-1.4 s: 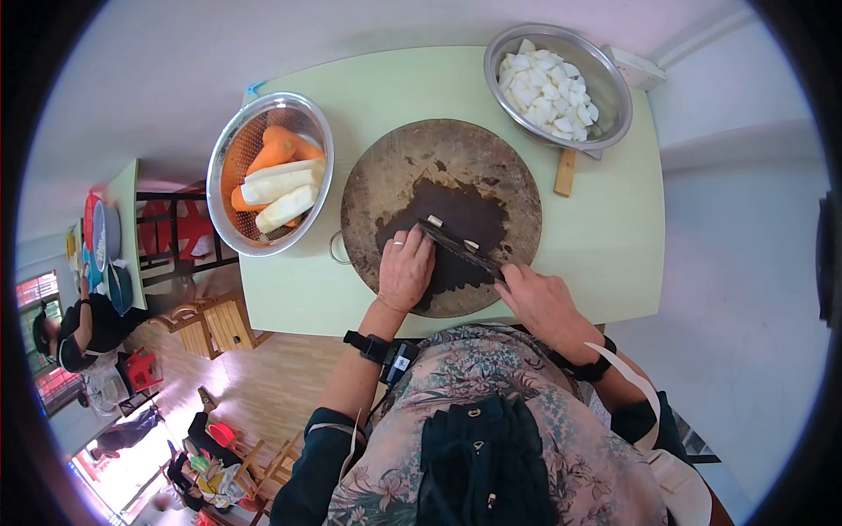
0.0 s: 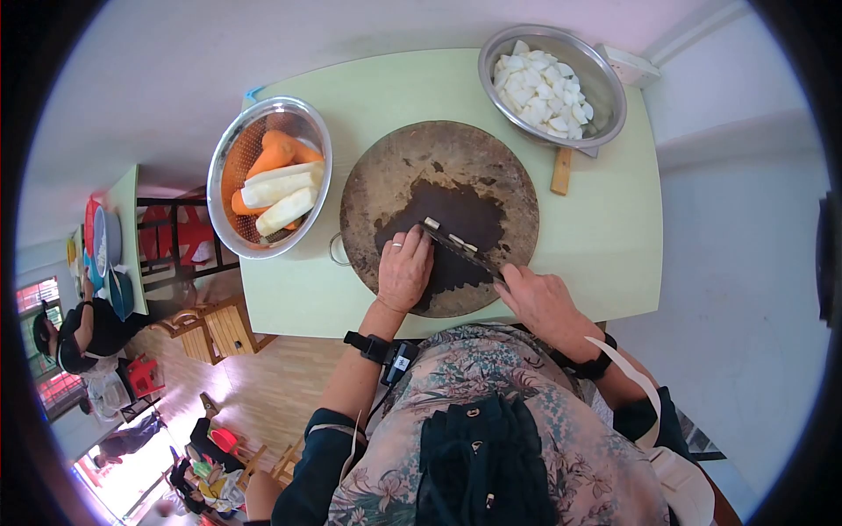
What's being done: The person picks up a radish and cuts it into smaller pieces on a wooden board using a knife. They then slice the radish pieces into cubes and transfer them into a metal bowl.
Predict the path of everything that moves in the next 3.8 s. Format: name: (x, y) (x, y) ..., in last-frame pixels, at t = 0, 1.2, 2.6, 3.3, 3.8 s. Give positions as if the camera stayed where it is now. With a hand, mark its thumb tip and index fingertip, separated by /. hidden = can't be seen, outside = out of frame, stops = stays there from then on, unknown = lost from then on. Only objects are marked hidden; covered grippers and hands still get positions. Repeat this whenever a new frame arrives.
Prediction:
cleaver with patterned blade: (458, 250) (458, 252) (454, 255) (442, 236) (454, 256)
right hand: (500, 287)/(515, 283) (497, 290)/(512, 286) (496, 295)/(509, 289) (470, 272)/(483, 263) (495, 297)/(509, 289)

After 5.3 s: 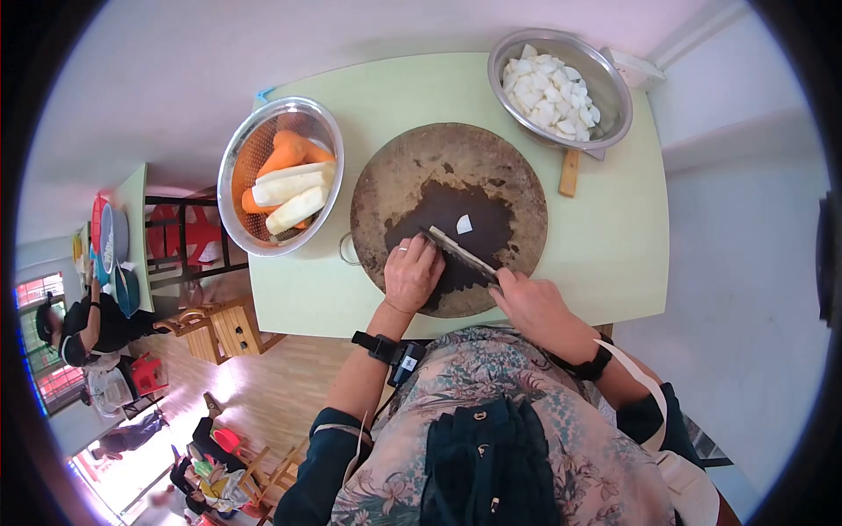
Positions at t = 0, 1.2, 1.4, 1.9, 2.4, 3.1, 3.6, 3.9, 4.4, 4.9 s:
cleaver with patterned blade: (458, 256) (453, 233) (451, 236) (453, 236) (450, 239) (448, 239) (455, 232) (451, 234) (450, 239) (452, 233)
right hand: (494, 294)/(508, 288) (491, 275)/(496, 252) (489, 275)/(494, 253) (482, 272)/(495, 261) (478, 284)/(493, 267) (480, 283)/(492, 268) (489, 274)/(498, 255) (481, 276)/(491, 259) (478, 281)/(492, 265) (486, 279)/(496, 259)

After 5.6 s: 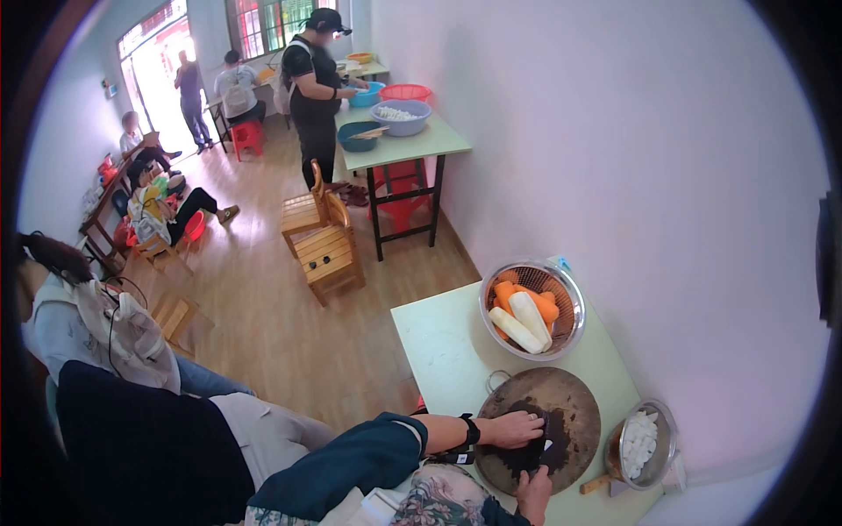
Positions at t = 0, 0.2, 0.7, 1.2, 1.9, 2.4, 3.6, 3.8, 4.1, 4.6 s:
right hand: (523, 474)/(538, 471) (522, 475)/(537, 471) (524, 474)/(537, 472) (522, 472)/(534, 473) (536, 471)/(544, 473) (531, 480)/(538, 481) (530, 483)/(535, 486) (530, 479)/(535, 483) (524, 471)/(532, 470) (529, 487)/(536, 488)

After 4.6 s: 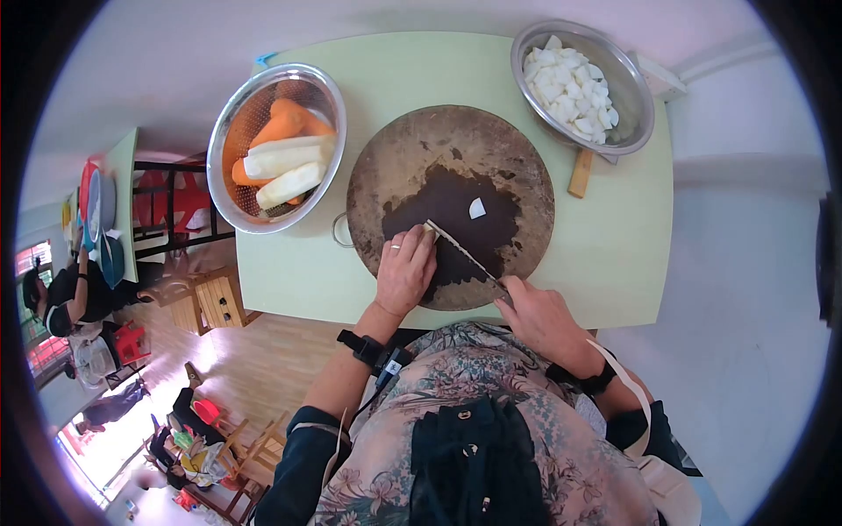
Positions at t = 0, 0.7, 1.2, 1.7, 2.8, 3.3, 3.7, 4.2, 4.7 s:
cleaver with patterned blade: (460, 250) (452, 245) (448, 233) (444, 232) (448, 232) (446, 233) (455, 227) (531, 109) (581, 94)
long strip of white radish: (428, 233) hidden hidden hidden hidden hidden (425, 228) (421, 231) (409, 249)
bunch of white radish slices: (455, 243) (451, 240) hidden hidden hidden hidden (455, 225) (552, 122) (604, 85)
left hand: (432, 252)/(431, 231) (432, 255)/(429, 231) (431, 254)/(428, 238) (435, 253)/(430, 238) (433, 254)/(427, 238) (431, 254)/(427, 237) (430, 251)/(429, 234) (434, 253)/(430, 234) (637, 179)/(661, 132)
right hand: (499, 303)/(508, 290) (482, 287)/(494, 280) (474, 279)/(483, 259) (478, 275)/(486, 254) (478, 279)/(487, 256) (479, 279)/(485, 255) (481, 275)/(496, 263) (562, 190)/(578, 169) (633, 166)/(649, 149)

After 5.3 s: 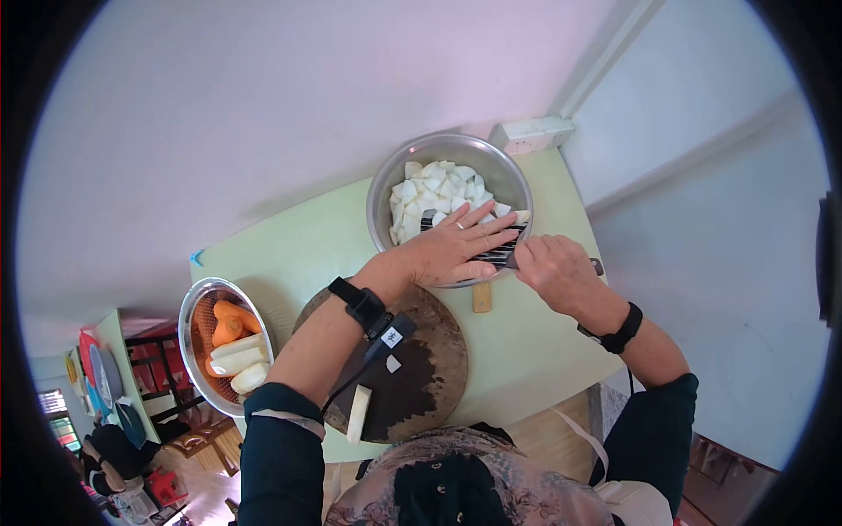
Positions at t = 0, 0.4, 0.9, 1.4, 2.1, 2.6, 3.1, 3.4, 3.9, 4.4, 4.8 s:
cleaver with patterned blade: (482, 242) (487, 240) (483, 260) (520, 303) (461, 377) (373, 413) (370, 412) (370, 410) (364, 402) (369, 406) (378, 415)
long strip of white radish: (358, 413) (358, 413) (358, 413) (358, 413) (358, 413) (367, 384) hidden hidden hidden (369, 382) (369, 381)
bunch of white radish slices: (483, 212) (474, 208) (458, 215) hidden hidden hidden hidden hidden hidden hidden hidden
left hand: (495, 280)/(514, 230) (506, 267)/(518, 207) (471, 243)/(472, 211) (397, 370)/(396, 358) (386, 312)/(375, 273) (360, 419)/(355, 413) (367, 410)/(362, 402) stops
right hand: (532, 265)/(529, 260) (533, 270)/(533, 267) (534, 293)/(542, 286) (532, 353)/(549, 342) (490, 418)/(503, 405) (417, 437)/(417, 424) (415, 440)/(418, 426) (412, 441)/(422, 432) (408, 433)/(415, 425) (411, 436)/(412, 421) (424, 444)/(433, 437)

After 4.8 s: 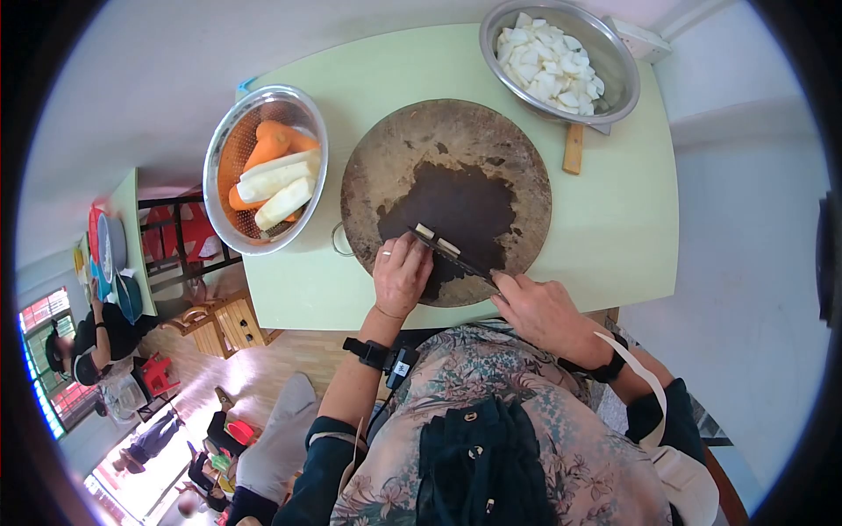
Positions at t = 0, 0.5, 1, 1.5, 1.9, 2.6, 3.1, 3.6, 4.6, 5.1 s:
cleaver with patterned blade: (447, 254) (430, 241) (453, 249) (445, 257) (428, 242) (442, 256) (427, 246) (438, 235) (422, 247) (444, 259)
right hand: (496, 301)/(510, 293) (473, 283)/(481, 272) (490, 291)/(501, 279) (494, 305)/(498, 285) (474, 288)/(481, 279) (490, 303)/(501, 292) (472, 292)/(479, 277) (473, 279)/(487, 272) (465, 288)/(475, 277) (482, 299)/(490, 285)

